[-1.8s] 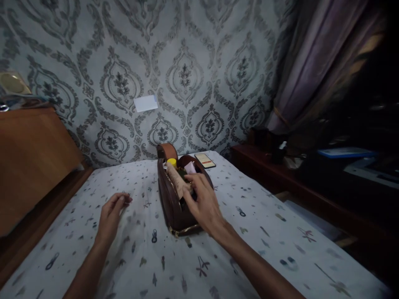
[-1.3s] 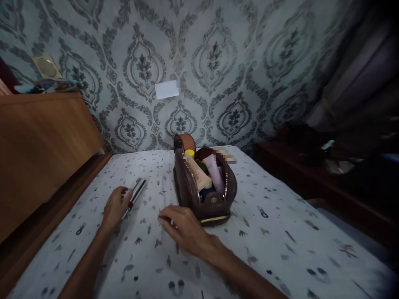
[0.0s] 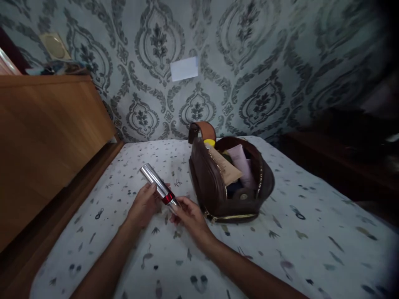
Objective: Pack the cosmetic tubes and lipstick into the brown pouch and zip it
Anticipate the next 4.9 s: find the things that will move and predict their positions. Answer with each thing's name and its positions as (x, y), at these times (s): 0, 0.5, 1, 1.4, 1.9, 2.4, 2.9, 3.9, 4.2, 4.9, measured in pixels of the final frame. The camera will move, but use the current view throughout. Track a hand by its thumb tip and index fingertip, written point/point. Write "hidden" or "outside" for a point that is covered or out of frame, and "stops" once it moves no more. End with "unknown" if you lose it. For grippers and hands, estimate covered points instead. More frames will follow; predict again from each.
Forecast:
silver cosmetic bottle with red band: (160, 188) (166, 189) (164, 187) (164, 188) (178, 189) (179, 203) (179, 202) (178, 197) (175, 206) (163, 193)
left hand: (156, 181)/(162, 183) (141, 175)/(146, 174) (138, 176)/(144, 170) (139, 176)/(145, 170) (155, 198)/(159, 185) (179, 233)/(186, 220) (177, 231)/(186, 220) (165, 191)/(168, 200) (162, 185)/(169, 187) (154, 177)/(156, 178)
right hand: (172, 204)/(171, 202) (177, 200)/(182, 189) (180, 195)/(183, 186) (178, 201)/(181, 189) (189, 190)/(187, 189) (183, 193)/(178, 185) (183, 194)/(175, 189) (178, 198)/(174, 195) (179, 197)/(170, 195) (171, 214)/(167, 208)

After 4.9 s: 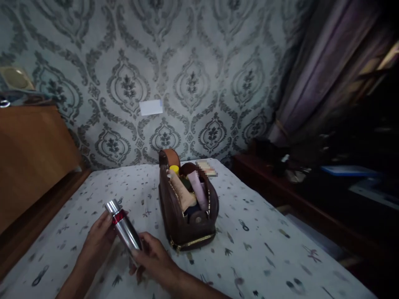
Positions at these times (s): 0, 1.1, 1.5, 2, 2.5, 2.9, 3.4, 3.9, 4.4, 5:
silver cosmetic bottle with red band: (125, 228) (191, 190) (192, 181) (185, 160) (190, 159) (198, 170) (202, 187) (199, 191) (194, 191) (198, 192)
left hand: (115, 212)/(120, 211) (195, 178)/(183, 166) (199, 173)/(185, 161) (190, 157)/(177, 148) (195, 167)/(190, 155) (197, 175)/(201, 166) (192, 181)/(204, 182) (193, 180)/(200, 182) (186, 183)/(200, 184) (194, 199)/(198, 188)
right hand: (130, 251)/(131, 244) (219, 230)/(198, 208) (226, 216)/(209, 202) (224, 215)/(207, 203) (225, 216)/(208, 204) (226, 216)/(207, 204) (223, 216)/(207, 204) (222, 216)/(207, 204) (209, 222)/(200, 207) (207, 224)/(199, 209)

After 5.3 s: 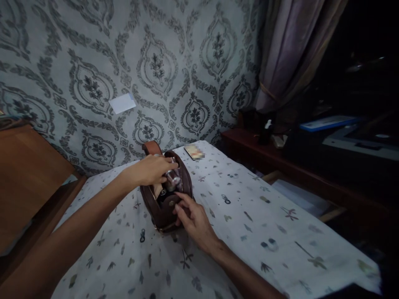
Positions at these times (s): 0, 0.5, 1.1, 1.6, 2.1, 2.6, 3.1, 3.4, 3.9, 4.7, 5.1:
silver cosmetic bottle with red band: (171, 177) (161, 162) (167, 176) (168, 179) (168, 181) (168, 180) (167, 177) (166, 175) (166, 175) (166, 174) (165, 172)
left hand: (165, 177)/(172, 172) (159, 149)/(155, 148) (165, 161)/(163, 158) (165, 162)/(163, 160) (164, 163)/(163, 158) (164, 161)/(165, 156) (160, 160)/(162, 157) (160, 159)/(161, 158) (164, 160)/(163, 161) (158, 156)/(161, 158) (153, 160)/(159, 159)
right hand: (176, 205)/(172, 194) (178, 204)/(173, 194) (179, 204)/(175, 192) (180, 203)/(174, 192) (180, 204)/(175, 191) (177, 208)/(173, 187) (178, 207)/(178, 184) (178, 208)/(176, 184) (178, 206)/(174, 184) stops

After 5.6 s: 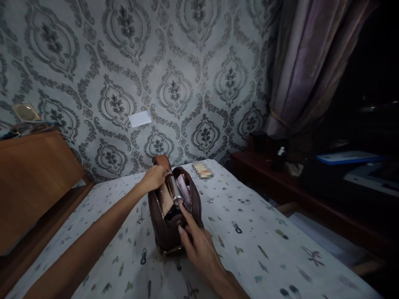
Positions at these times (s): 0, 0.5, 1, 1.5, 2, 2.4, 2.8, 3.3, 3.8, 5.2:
left hand: (164, 172)/(170, 172) (158, 166)/(164, 165) (151, 169)/(153, 171) (151, 170)/(155, 172) (153, 169)/(156, 171) (158, 169)/(159, 167) (158, 170)/(159, 167) unknown
right hand: (182, 227)/(179, 205) (187, 223)/(182, 204) (202, 181)/(198, 178) (191, 166)/(178, 169) (186, 162)/(176, 167) (170, 157)/(167, 163) (166, 160)/(166, 161) (166, 159)/(166, 160) (175, 165)/(175, 167) (176, 205)/(171, 189)

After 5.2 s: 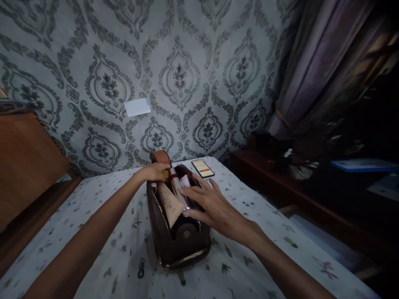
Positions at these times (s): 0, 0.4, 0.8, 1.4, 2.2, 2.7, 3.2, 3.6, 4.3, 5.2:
yellow-capped cosmetic bottle: (166, 174) (165, 176) (165, 178) (164, 180) hidden hidden (176, 176) (177, 179) stops
left hand: (165, 180)/(169, 175) (166, 180)/(168, 178) (164, 182)/(169, 179) (165, 176)/(174, 173) (172, 171)/(168, 173) (173, 178)/(168, 177) (175, 177)/(173, 175) (178, 176)/(172, 176) (170, 169)/(166, 171) (171, 170)/(168, 175)
right hand: (184, 214)/(176, 193) (184, 215)/(177, 194) (185, 216)/(178, 195) (189, 211)/(179, 194) (191, 204)/(178, 195) (191, 203)/(179, 196) (192, 203)/(179, 195) (192, 203)/(180, 194) (191, 205)/(182, 193) (190, 207)/(182, 193)

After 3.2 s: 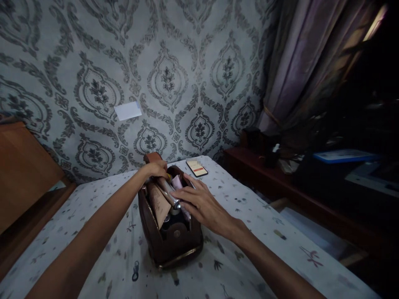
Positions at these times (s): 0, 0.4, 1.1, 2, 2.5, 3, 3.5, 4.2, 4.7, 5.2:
silver cosmetic bottle with red band: (168, 191) (168, 191) (168, 190) (168, 190) (154, 164) (165, 181) (163, 186) stops
left hand: (167, 179)/(166, 176) (170, 177)/(165, 178) (162, 170)/(159, 172) (163, 172)/(160, 176) (153, 146)/(152, 145) (168, 185)/(170, 180) (164, 192)/(168, 188) (166, 193)/(165, 183) (166, 193)/(168, 186) (165, 171)/(170, 175)
right hand: (182, 202)/(169, 195) (181, 202)/(170, 194) (180, 204)/(171, 194) (179, 206)/(172, 193) (182, 204)/(174, 192) (182, 205)/(174, 191) (173, 193)/(171, 186) (171, 193)/(171, 187) (172, 190)/(168, 185) (185, 161)/(177, 159)

